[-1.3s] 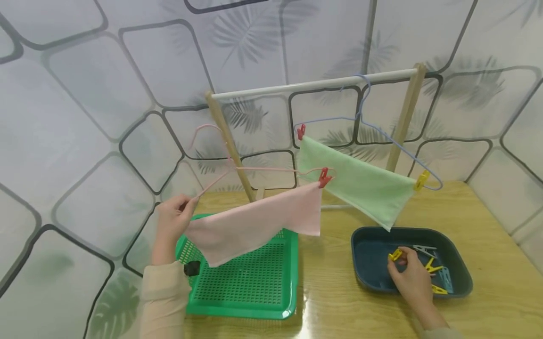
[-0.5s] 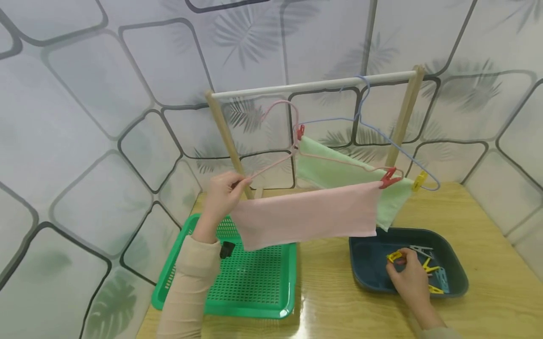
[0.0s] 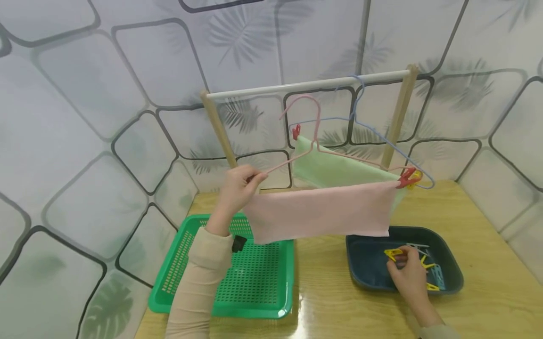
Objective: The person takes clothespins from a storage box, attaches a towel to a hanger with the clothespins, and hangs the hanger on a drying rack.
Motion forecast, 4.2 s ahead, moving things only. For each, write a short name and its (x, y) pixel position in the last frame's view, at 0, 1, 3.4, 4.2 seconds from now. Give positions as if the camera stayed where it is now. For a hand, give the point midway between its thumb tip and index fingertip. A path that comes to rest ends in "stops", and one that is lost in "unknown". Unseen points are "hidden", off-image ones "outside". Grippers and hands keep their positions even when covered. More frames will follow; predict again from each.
pink wire hanger: (315, 147) (324, 147) (343, 150) (333, 149)
pink towel: (321, 211) (327, 212) (346, 209) (331, 216)
yellow clothespin: (393, 253) (364, 222) hidden hidden
red clothespin: (408, 178) (418, 180) (428, 175) (423, 176)
left hand: (266, 178) (275, 177) (289, 179) (283, 179)
right hand: (394, 254) (375, 223) unknown

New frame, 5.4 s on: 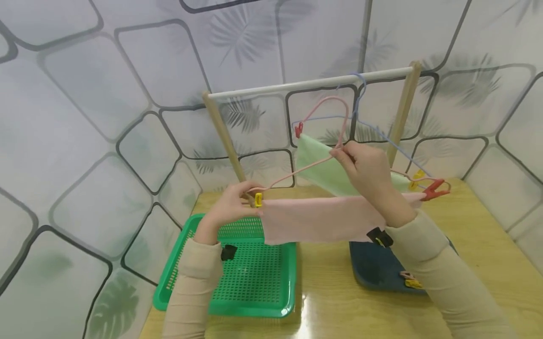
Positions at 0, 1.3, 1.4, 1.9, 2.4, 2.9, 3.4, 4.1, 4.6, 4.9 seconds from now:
pink wire hanger: (339, 150) (334, 156) (333, 156) (325, 163) (318, 170) (311, 172) (295, 167) (293, 169) (300, 172) (298, 171)
pink towel: (331, 218) (321, 226) (320, 226) (316, 228) (319, 229) (317, 229) (310, 227) (305, 230) (309, 233) (312, 233)
yellow clothespin: (258, 200) (251, 202) (252, 202) (248, 206) (244, 210) (241, 214) (224, 211) (219, 209) (223, 208) (229, 203)
red clothespin: (434, 190) (423, 196) (425, 196) (415, 201) (408, 205) (404, 193) (391, 188) (387, 201) hidden hidden
left hand: (268, 200) (258, 204) (261, 202) (282, 185) (310, 177) (304, 178) (288, 174) (284, 176) (291, 179) (286, 180)
right hand: (336, 156) (332, 166) (332, 166) (323, 172) (315, 177) (319, 178) (373, 183) (371, 201) (360, 199) (362, 198)

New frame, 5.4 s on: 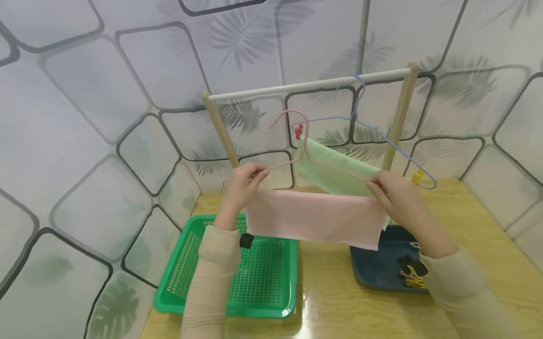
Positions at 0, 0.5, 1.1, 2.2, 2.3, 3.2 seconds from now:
pink wire hanger: (304, 155) (295, 119) (294, 113) (289, 126) stops
pink towel: (314, 217) (309, 194) (311, 192) (312, 196) (311, 196) (302, 188)
left hand: (269, 170) (266, 135) (267, 131) (268, 144) (268, 144) (271, 138)
right hand: (368, 185) (351, 155) (350, 144) (342, 155) (342, 157) (332, 171)

